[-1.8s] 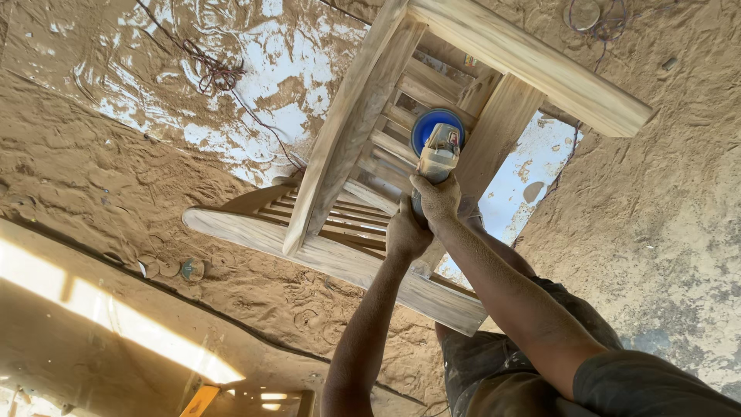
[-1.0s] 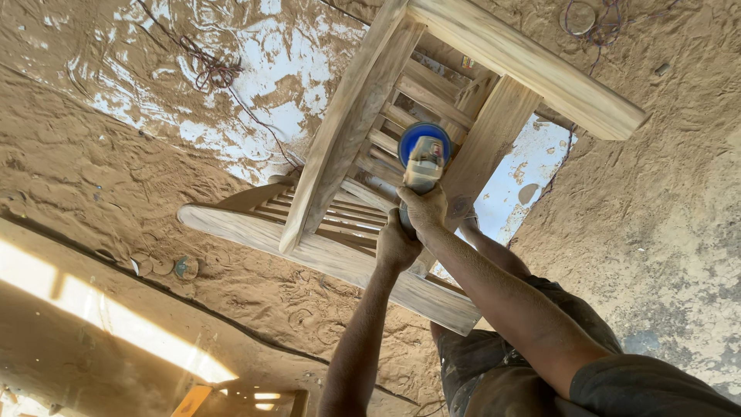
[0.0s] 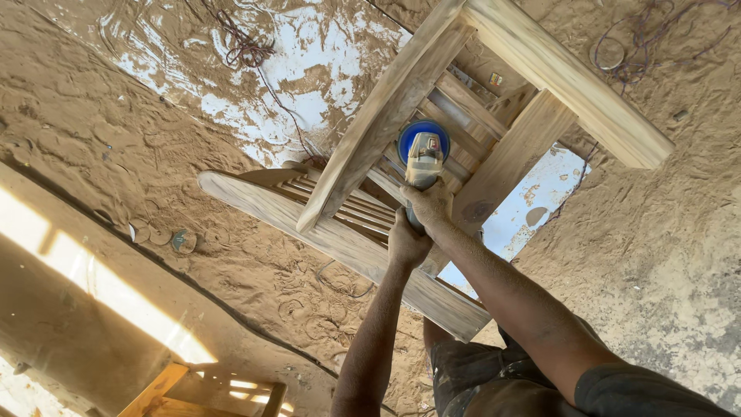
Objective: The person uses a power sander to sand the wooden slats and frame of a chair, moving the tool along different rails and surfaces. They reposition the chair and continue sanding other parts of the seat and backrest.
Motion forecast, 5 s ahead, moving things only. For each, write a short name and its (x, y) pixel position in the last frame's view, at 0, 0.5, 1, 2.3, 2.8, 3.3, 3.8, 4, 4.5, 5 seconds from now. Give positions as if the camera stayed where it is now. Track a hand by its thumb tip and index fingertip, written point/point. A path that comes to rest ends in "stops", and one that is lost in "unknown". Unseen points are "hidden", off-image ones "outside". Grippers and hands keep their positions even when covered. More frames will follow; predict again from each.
power sander with blue disc: (424, 163) (431, 204) (461, 267) (566, 154) (537, 192) (477, 262) (450, 259) (467, 239) (516, 192) (507, 204)
left hand: (433, 229)/(410, 211) (433, 268)/(413, 248) (492, 330)/(464, 312) (606, 215)/(570, 213) (593, 244)/(552, 242) (544, 293)/(511, 297) (519, 281)/(493, 288) (535, 268)/(506, 274) (568, 248)/(530, 248) (578, 238)/(540, 245)
right hand: (403, 187)/(419, 179) (408, 230)/(425, 219) (452, 300)/(461, 280) (556, 188)/(557, 178) (535, 226)/(541, 209) (487, 293)/(490, 272) (464, 288)/(472, 260) (476, 269)/(487, 245) (508, 224)/(515, 211) (512, 236)/(519, 213)

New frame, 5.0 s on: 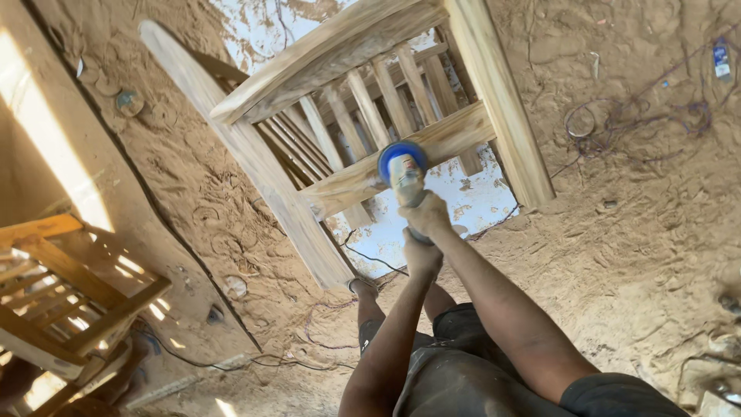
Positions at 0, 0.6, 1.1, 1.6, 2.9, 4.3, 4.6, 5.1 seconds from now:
power sander with blue disc: (408, 183) (461, 137) (418, 170) (374, 203) (405, 183) (384, 205) (418, 194) (340, 229)
left hand: (445, 234)/(418, 229) (474, 204)/(446, 192) (443, 227)/(417, 221) (425, 245)/(397, 240) (431, 240)/(406, 230) (414, 257)/(390, 249) (428, 259)/(404, 244) (386, 262)/(365, 261)
right hand: (399, 211)/(418, 199) (441, 161)/(453, 156) (405, 198)/(422, 190) (375, 234)/(388, 219) (392, 210)/(406, 203) (377, 234)/(391, 222) (402, 217)/(412, 211) (347, 257)/(360, 237)

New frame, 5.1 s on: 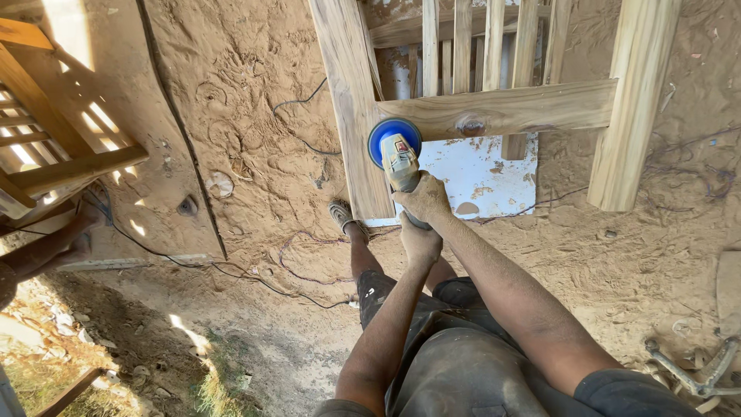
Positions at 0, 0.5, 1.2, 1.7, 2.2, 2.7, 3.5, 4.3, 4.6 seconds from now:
power sander with blue disc: (401, 164) (463, 162) (434, 172) (540, 160) (458, 148) (394, 165) (388, 173) (572, 147) (538, 154)
left hand: (442, 216)/(414, 208) (486, 224)/(449, 208) (472, 227)/(429, 213) (529, 229)/(500, 206) (472, 217)/(444, 199) (424, 225)/(393, 208) (424, 230)/(390, 213) (554, 218)/(527, 196) (532, 223)/(506, 201)
right hand: (398, 197)/(414, 182) (448, 192)/(463, 186) (427, 204)/(443, 187) (512, 179)/(524, 172) (438, 175)/(451, 169) (383, 195)/(399, 183) (382, 207)/(396, 193) (541, 165)/(546, 163) (511, 176)/(519, 170)

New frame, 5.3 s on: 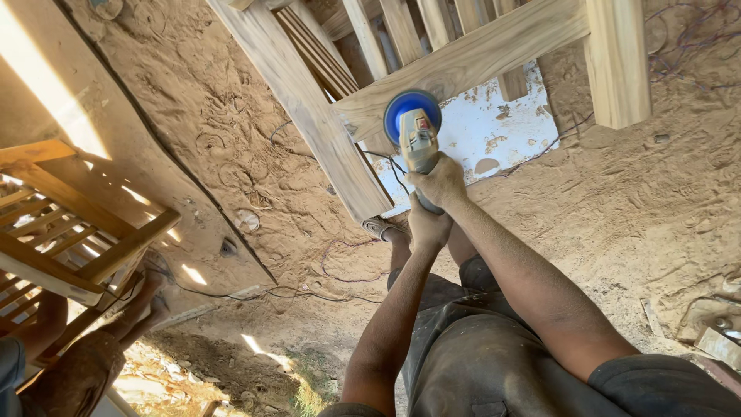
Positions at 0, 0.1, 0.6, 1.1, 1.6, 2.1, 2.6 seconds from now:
power sander with blue disc: (419, 144) (401, 154) (495, 121) (439, 123) (520, 101) (421, 164) (337, 273)
left hand: (453, 202)/(423, 192) (444, 209)/(414, 200) (506, 196)/(474, 179) (497, 177)/(463, 173) (529, 180)/(496, 160) (443, 224)/(410, 211) (370, 330)/(376, 309)
right hand: (408, 177)/(423, 162) (395, 189)/(409, 174) (471, 154)/(483, 143) (437, 159)/(453, 138) (493, 131)/(507, 126) (400, 191)/(414, 183) (337, 285)/(328, 280)

